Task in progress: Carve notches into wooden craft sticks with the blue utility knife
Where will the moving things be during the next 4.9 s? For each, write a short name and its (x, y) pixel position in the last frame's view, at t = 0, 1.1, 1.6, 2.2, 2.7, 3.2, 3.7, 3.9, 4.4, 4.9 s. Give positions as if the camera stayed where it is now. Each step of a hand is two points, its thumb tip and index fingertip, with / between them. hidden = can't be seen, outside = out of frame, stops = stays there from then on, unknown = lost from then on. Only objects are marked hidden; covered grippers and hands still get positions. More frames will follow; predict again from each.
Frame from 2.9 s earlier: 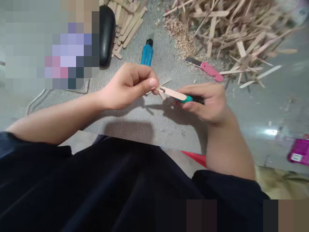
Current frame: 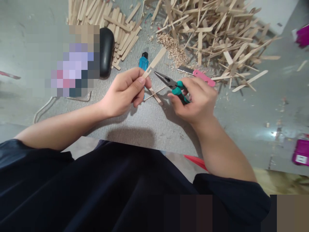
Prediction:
teal-handled needle-nose pliers: (178, 89) (194, 83) stops
notched wooden craft stick: (150, 68) (148, 78) (150, 95) (164, 90) (160, 95) (161, 96) (157, 92) (158, 93) (158, 94) (158, 97)
cross of interlocked craft sticks: (154, 94) (156, 92) (184, 77) (174, 89) (179, 90) (176, 99) (197, 93) (194, 95) (207, 100) (209, 105)
left hand: (152, 77)/(145, 90) (150, 81)/(145, 91) (146, 97)/(145, 105) (157, 96)/(158, 104) (159, 99)/(154, 109) (155, 97)/(149, 107) (151, 94)/(149, 103) (154, 96)/(151, 104) (155, 97)/(150, 104) (153, 100)/(151, 106)
right hand: (165, 96)/(172, 90) (161, 86)/(160, 92) (176, 88)/(173, 93) (168, 99)/(162, 103) (165, 98)/(168, 109) (163, 94)/(166, 97) (177, 97)/(180, 96) (169, 100)/(177, 99) (184, 104)/(178, 103) (183, 109)/(179, 106)

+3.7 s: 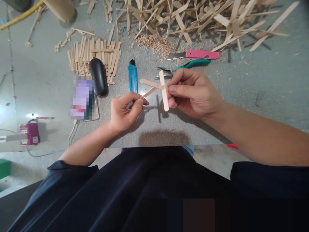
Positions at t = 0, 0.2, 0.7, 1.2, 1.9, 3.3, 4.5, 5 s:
notched wooden craft stick: (149, 93) (149, 94) (149, 95) (150, 98) (150, 99) (151, 105) (150, 99) (150, 103)
cross of interlocked craft sticks: (163, 88) (164, 90) (165, 94) (167, 98) (167, 100) (153, 108) (152, 103) (150, 105)
left hand: (143, 98)/(146, 105) (144, 98)/(148, 106) (145, 99)/(147, 105) (145, 102)/(149, 107) (146, 101)/(151, 106) (150, 104)/(151, 112) (149, 102)/(148, 110) (150, 105)/(150, 111)
right hand: (163, 92)/(172, 89) (158, 98)/(170, 92) (164, 99)/(171, 96) (166, 103)/(171, 99) (160, 109)/(171, 101) (148, 117)/(159, 110) (152, 106)/(149, 112) (146, 112)/(148, 113)

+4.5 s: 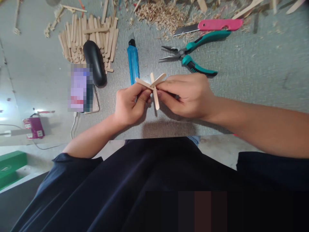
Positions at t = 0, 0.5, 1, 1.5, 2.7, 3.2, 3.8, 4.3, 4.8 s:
notched wooden craft stick: (153, 86) (153, 90) (153, 85) (155, 89) (156, 78) (152, 77) (155, 77) (155, 83) (155, 86)
cross of interlocked craft sticks: (154, 89) (154, 92) (154, 89) (156, 93) (154, 82) (152, 78) (154, 79) (155, 83) (156, 86)
left hand: (151, 89)/(151, 99) (153, 93)/(153, 100) (161, 92)/(154, 102) (167, 97)/(156, 107) (158, 81)/(152, 93) (161, 82)/(153, 92) (167, 86)/(152, 98) (156, 90)/(148, 100) (151, 94)/(151, 102)
right hand: (155, 93)/(152, 101) (149, 101)/(151, 102) (156, 90)/(157, 82) (153, 90)/(162, 95) (159, 81)/(166, 79) (161, 82)/(158, 86) (162, 87)/(153, 89) (163, 93)/(149, 86) (161, 97)/(145, 89)

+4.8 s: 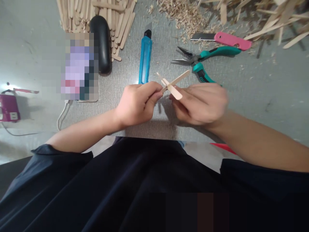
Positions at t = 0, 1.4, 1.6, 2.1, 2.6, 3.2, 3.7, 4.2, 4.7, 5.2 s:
notched wooden craft stick: (168, 86) (165, 75) (165, 72) (169, 79) (172, 83) (167, 73) (168, 81) (172, 80) (173, 92) (177, 97)
cross of interlocked craft sticks: (168, 86) (166, 76) (166, 72) (169, 79) (170, 86) (167, 74) (167, 81) (170, 84) (171, 94) (174, 100)
left hand: (160, 94)/(158, 102) (167, 83)/(159, 92) (166, 76)/(156, 88) (173, 77)/(158, 95) (180, 91)/(161, 98) (177, 77)/(158, 94) (168, 87)/(155, 98) (169, 90)/(160, 99) (170, 97)/(166, 105) (171, 103)/(169, 108)
right hand: (170, 99)/(160, 87) (183, 75)/(169, 79) (202, 63)/(171, 71) (165, 84)/(161, 93) (165, 89)/(160, 95) (169, 84)/(162, 84) (169, 90)/(161, 92) (172, 89)/(167, 84) (169, 93)/(173, 97) (166, 97)/(164, 97)

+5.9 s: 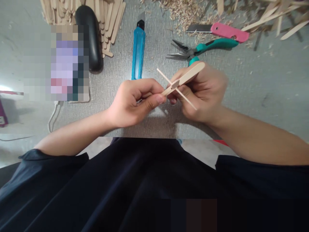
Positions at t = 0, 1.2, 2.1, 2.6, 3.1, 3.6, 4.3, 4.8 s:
notched wooden craft stick: (172, 88) (170, 92) (166, 94) (167, 78) (164, 80) (162, 80) (160, 76) (156, 81)
cross of interlocked craft sticks: (174, 86) (168, 93) (164, 97) (165, 85) (162, 82) (163, 80) (159, 78) (155, 86)
left hand: (172, 100)/(166, 105) (166, 95)/(158, 99) (168, 101)/(153, 103) (169, 91)/(156, 94) (158, 82)/(152, 88) (161, 85)/(154, 77) (148, 78)/(148, 77) (149, 80)/(150, 81)
right hand: (170, 90)/(168, 95) (163, 95)/(163, 99) (159, 95)/(161, 102) (177, 85)/(172, 77) (168, 86)/(177, 63) (164, 87)/(166, 84) (171, 79)/(169, 77) (157, 86)/(158, 78)

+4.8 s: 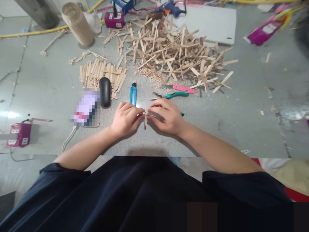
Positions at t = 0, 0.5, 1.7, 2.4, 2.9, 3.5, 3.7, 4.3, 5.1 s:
notched wooden craft stick: (146, 114) (146, 113) (146, 114) (163, 86) (165, 34) hidden hidden hidden hidden
cross of interlocked craft sticks: (146, 117) (146, 117) (146, 114) (162, 87) (164, 35) hidden hidden hidden hidden
plain wooden craft stick: hidden hidden hidden hidden hidden hidden (116, 75) (128, 71) (154, 95)
left hand: (142, 113)/(143, 114) (145, 116)/(142, 113) (145, 116)/(140, 111) (136, 107)/(136, 106) (137, 108)/(137, 108) (139, 112)/(140, 106) (138, 112)/(140, 106) (136, 106)/(135, 101) (131, 97)/(129, 97)
right hand: (147, 117)/(146, 113) (146, 114)/(146, 115) (144, 116)/(147, 117) (157, 86)/(160, 86) (168, 34)/(166, 32) (133, 62)/(133, 62) (118, 79)/(121, 76) (130, 74)/(131, 77) (154, 102)/(155, 104)

